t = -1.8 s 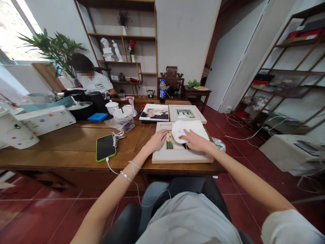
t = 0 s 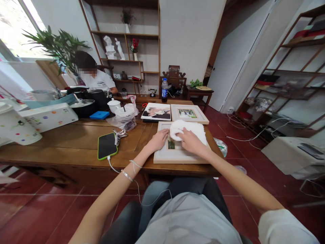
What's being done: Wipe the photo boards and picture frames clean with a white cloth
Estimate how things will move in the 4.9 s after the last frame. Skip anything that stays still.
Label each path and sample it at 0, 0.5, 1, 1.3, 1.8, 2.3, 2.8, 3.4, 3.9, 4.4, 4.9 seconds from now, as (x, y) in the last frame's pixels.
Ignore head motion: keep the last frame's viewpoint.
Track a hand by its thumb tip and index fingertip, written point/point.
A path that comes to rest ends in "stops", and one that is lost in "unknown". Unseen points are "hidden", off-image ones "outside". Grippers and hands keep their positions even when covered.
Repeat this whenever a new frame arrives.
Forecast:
white fluffy cloth: (188, 132) (199, 145) (204, 129) (185, 118) (199, 126) (202, 148) (204, 114) (200, 148) (193, 124) (196, 150) (191, 123)
right hand: (185, 142)/(174, 137) (194, 157)/(186, 156) (203, 138)/(193, 132) (187, 128)/(178, 124) (197, 131)/(189, 133) (203, 159)/(191, 157) (205, 125)/(195, 122) (196, 160)/(187, 154) (190, 133)/(182, 128) (194, 165)/(181, 157) (189, 133)/(179, 128)

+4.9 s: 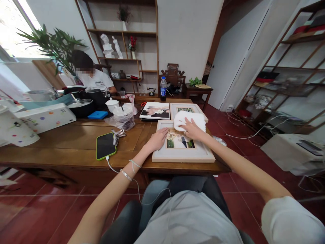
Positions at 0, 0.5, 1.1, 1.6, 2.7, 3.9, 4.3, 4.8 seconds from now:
white fluffy cloth: (189, 122) (193, 150) (187, 122) (192, 153) (194, 146) (203, 126) (197, 140) (196, 127)
right hand: (188, 132)/(178, 127) (195, 164)/(180, 160) (184, 132)/(175, 128) (194, 164)/(180, 163) (189, 158)/(180, 157) (202, 132)/(191, 129) (204, 143)/(192, 136) (195, 137)/(186, 134)

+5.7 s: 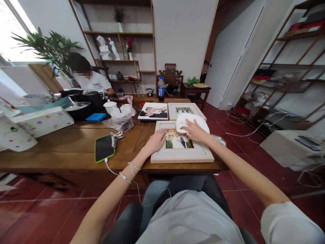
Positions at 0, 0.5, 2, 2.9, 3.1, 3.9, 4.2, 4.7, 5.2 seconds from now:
white fluffy cloth: (192, 124) (198, 145) (187, 122) (187, 124) (187, 126) (190, 130) (186, 122) (189, 151) (185, 120)
right hand: (190, 134)/(180, 130) (198, 160)/(184, 154) (188, 133)/(177, 127) (190, 134)/(177, 129) (188, 135)/(176, 133) (190, 140)/(178, 133) (184, 132)/(174, 129) (190, 163)/(176, 161) (184, 129)/(174, 125)

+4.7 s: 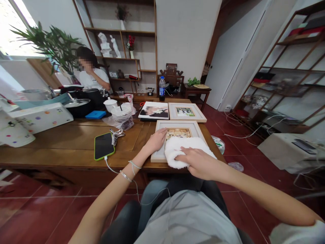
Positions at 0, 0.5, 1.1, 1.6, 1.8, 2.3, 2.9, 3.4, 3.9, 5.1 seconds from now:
white fluffy cloth: (189, 151) (186, 120) (189, 150) (188, 123) (184, 130) (183, 145) (191, 104) (191, 123) (198, 148) (193, 143)
right hand: (190, 163)/(176, 160) (184, 130)/(174, 125) (189, 162)/(175, 160) (186, 132)/(176, 127) (179, 139)/(172, 136) (178, 158)/(170, 156) (191, 118)/(183, 112) (191, 129)/(185, 131) (196, 160)/(183, 156) (193, 159)/(180, 151)

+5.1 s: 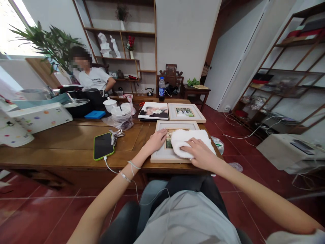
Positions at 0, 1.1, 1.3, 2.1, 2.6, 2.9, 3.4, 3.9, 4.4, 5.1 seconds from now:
white fluffy cloth: (192, 143) (194, 150) (193, 137) (192, 150) (189, 127) (187, 124) (188, 149) (183, 120) (191, 150) (184, 124)
right hand: (193, 159)/(180, 151) (199, 165)/(182, 158) (195, 149)/(182, 142) (195, 162)/(180, 158) (190, 139)/(179, 131) (187, 135)/(176, 130) (194, 164)/(177, 158) (184, 128)/(173, 122) (196, 160)/(180, 159) (182, 133)/(172, 130)

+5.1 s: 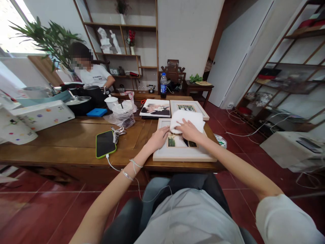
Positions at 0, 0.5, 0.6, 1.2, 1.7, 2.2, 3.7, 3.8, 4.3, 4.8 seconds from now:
white fluffy cloth: (187, 122) (184, 143) (192, 145) (174, 118) (205, 121) (204, 145) (195, 121) (195, 126) (196, 141) (193, 124)
right hand: (185, 131)/(174, 128) (183, 157)/(168, 154) (190, 157)/(176, 155) (176, 125)/(166, 122) (204, 128)/(194, 129) (208, 151)/(193, 142) (195, 130)/(185, 125) (196, 137)/(184, 131) (199, 154)/(183, 145) (192, 133)/(182, 129)

